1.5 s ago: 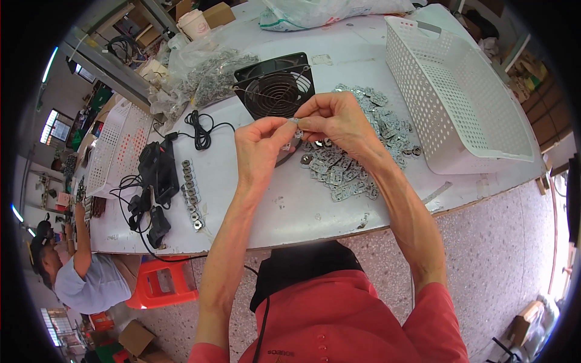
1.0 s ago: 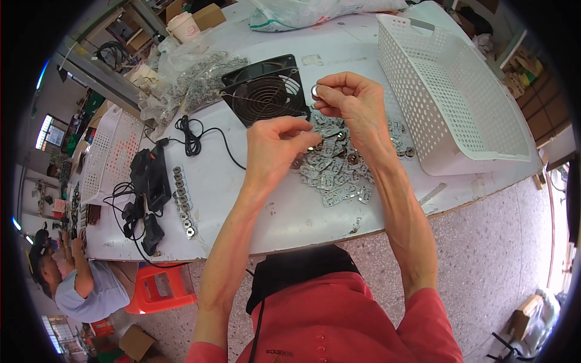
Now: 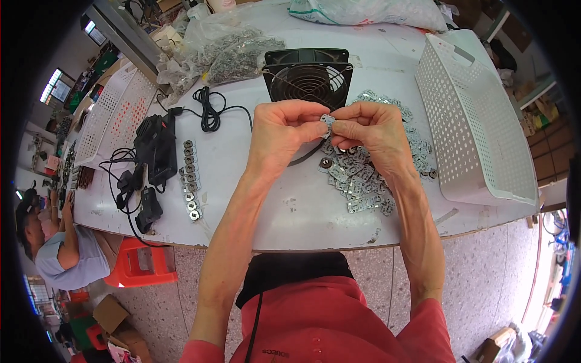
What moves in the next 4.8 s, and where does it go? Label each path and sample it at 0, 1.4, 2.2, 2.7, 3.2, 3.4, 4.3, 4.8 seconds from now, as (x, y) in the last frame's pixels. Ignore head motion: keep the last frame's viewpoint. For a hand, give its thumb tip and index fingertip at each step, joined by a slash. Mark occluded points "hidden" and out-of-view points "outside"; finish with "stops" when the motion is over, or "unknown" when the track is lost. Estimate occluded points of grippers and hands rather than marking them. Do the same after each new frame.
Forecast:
round silver metal disc: hidden hidden hidden (337, 113) (379, 90) (377, 91) (333, 118) (315, 139)
strip of linked metal plates: (191, 162) (191, 162) (191, 162) (191, 162) (191, 162) (191, 162) (219, 151) (276, 153)
small square metal plate: (327, 125) (328, 124) (335, 116) (327, 113) (363, 112) hidden hidden hidden
left hand: (323, 127)/(326, 111) (321, 121)/(324, 113) (329, 125)/(331, 108) (319, 122)/(320, 98) (359, 149)/(366, 130) (277, 139)/(270, 119) (193, 165)/(199, 156) (242, 158)/(251, 150)
right hand: (336, 123)/(333, 118) (336, 119)/(334, 116) (343, 112)/(340, 110) (346, 109)/(342, 109) (386, 89)/(384, 87) (385, 88)/(383, 86) (340, 113)/(335, 110) (319, 135)/(314, 134)

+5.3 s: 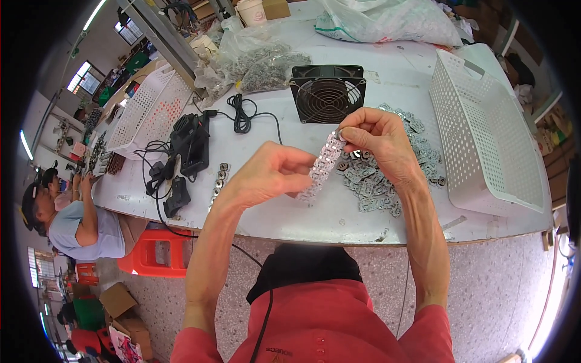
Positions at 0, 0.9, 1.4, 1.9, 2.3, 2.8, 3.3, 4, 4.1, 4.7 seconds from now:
strip of linked metal plates: (323, 164) (303, 122) (305, 124) (307, 128) (312, 129) stops
left hand: (310, 182)/(319, 169) (319, 118)/(320, 113) (326, 124)/(322, 117) (328, 127)/(326, 122) (321, 123)/(330, 120) (319, 123)/(329, 122) (326, 126)/(330, 121) stops
right hand: (345, 133)/(341, 131) (349, 123)/(347, 120) (347, 129)/(344, 124) (347, 128)/(345, 124) (351, 125)/(347, 123) (347, 123)/(342, 122) (352, 124)/(349, 126) stops

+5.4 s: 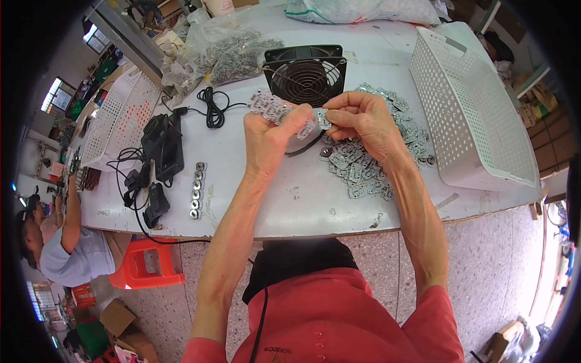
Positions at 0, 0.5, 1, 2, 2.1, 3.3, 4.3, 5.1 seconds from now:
strip of linked metal plates: (280, 113) (304, 106) (308, 111) (295, 106) (296, 105) (299, 109) stops
left hand: (306, 116)/(306, 115) (326, 112)/(324, 114) (334, 121)/(332, 121) (312, 101)/(316, 98) (311, 101)/(316, 98) (310, 107)/(311, 104) (313, 108)/(313, 104) (309, 104)/(310, 101)
right hand: (329, 115)/(326, 111) (339, 106)/(338, 109) (362, 83)/(360, 82) (333, 110)/(329, 105) stops

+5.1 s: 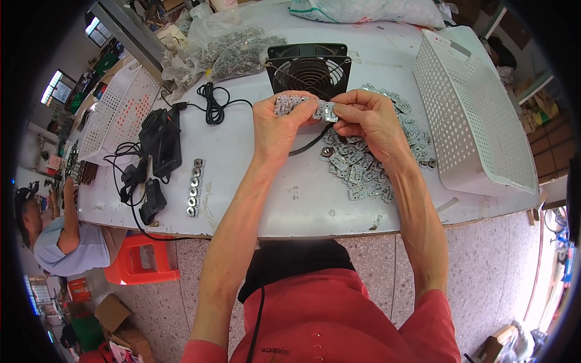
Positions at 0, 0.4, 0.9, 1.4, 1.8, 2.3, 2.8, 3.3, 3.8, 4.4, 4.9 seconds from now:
round silver metal disc: hidden hidden hidden (343, 103) (352, 91) hidden hidden hidden hidden hidden hidden
strip of linked metal plates: (303, 107) (306, 110) (297, 112) (299, 116) (324, 127) (305, 110) (308, 117) (307, 110) stops
small square metal plate: (330, 112) (332, 113) (332, 109) (318, 105) hidden hidden hidden hidden hidden hidden hidden
left hand: (313, 102)/(313, 99) (316, 105)/(318, 105) (312, 103)/(313, 106) (315, 106)/(315, 110) (347, 133)/(348, 125) (315, 105)/(319, 97) (316, 111)/(321, 105) (313, 100)/(315, 94) (307, 96)/(311, 99) (315, 101)/(322, 112) (319, 105)/(324, 103)
right hand: (339, 108)/(334, 105) (338, 109)/(334, 106) (339, 104)/(337, 101) (346, 102)/(343, 99) (357, 88)/(355, 88) (336, 110)/(334, 105) (332, 118)/(330, 112) (339, 110)/(336, 106) (342, 108)/(341, 103) (337, 113)/(331, 110) (343, 107)/(337, 105)

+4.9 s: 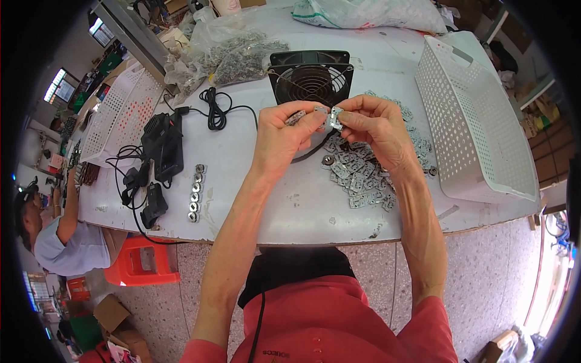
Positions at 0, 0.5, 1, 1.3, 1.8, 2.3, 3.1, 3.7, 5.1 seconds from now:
strip of linked metal plates: (306, 115) (310, 119) (308, 119) (307, 117) (305, 118) (306, 126) (307, 122) (326, 139) (307, 125)
left hand: (321, 113)/(326, 111) (322, 122)/(323, 117) (321, 122)/(321, 116) (323, 118)/(323, 116) (321, 117)/(320, 116) (325, 122)/(322, 119) (325, 121)/(324, 126) (349, 143)/(349, 134) (318, 124)/(325, 114)
right hand: (344, 116)/(338, 113) (339, 122)/(332, 120) (337, 123)/(332, 120) (339, 119)/(335, 116) (338, 121)/(333, 117) (339, 122)/(335, 118) (337, 118)/(335, 117) (367, 91)/(365, 93) (331, 124)/(331, 122)

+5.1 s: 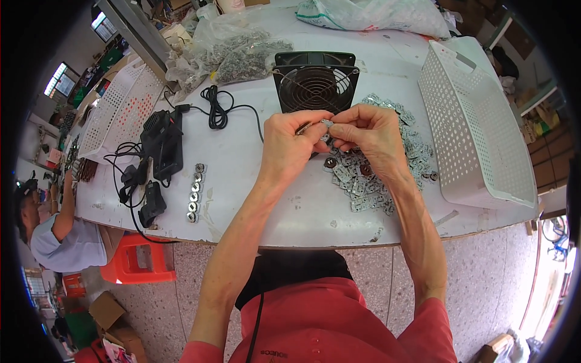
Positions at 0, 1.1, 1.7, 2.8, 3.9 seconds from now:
left hand: (322, 126)/(329, 116) (323, 123)/(328, 116) (323, 122)/(328, 115) (324, 119)/(329, 113) (335, 133)/(338, 111)
right hand: (335, 127)/(334, 124) (339, 120)/(338, 119) (339, 121)/(337, 119) (343, 114)/(342, 113) (347, 117)/(344, 115)

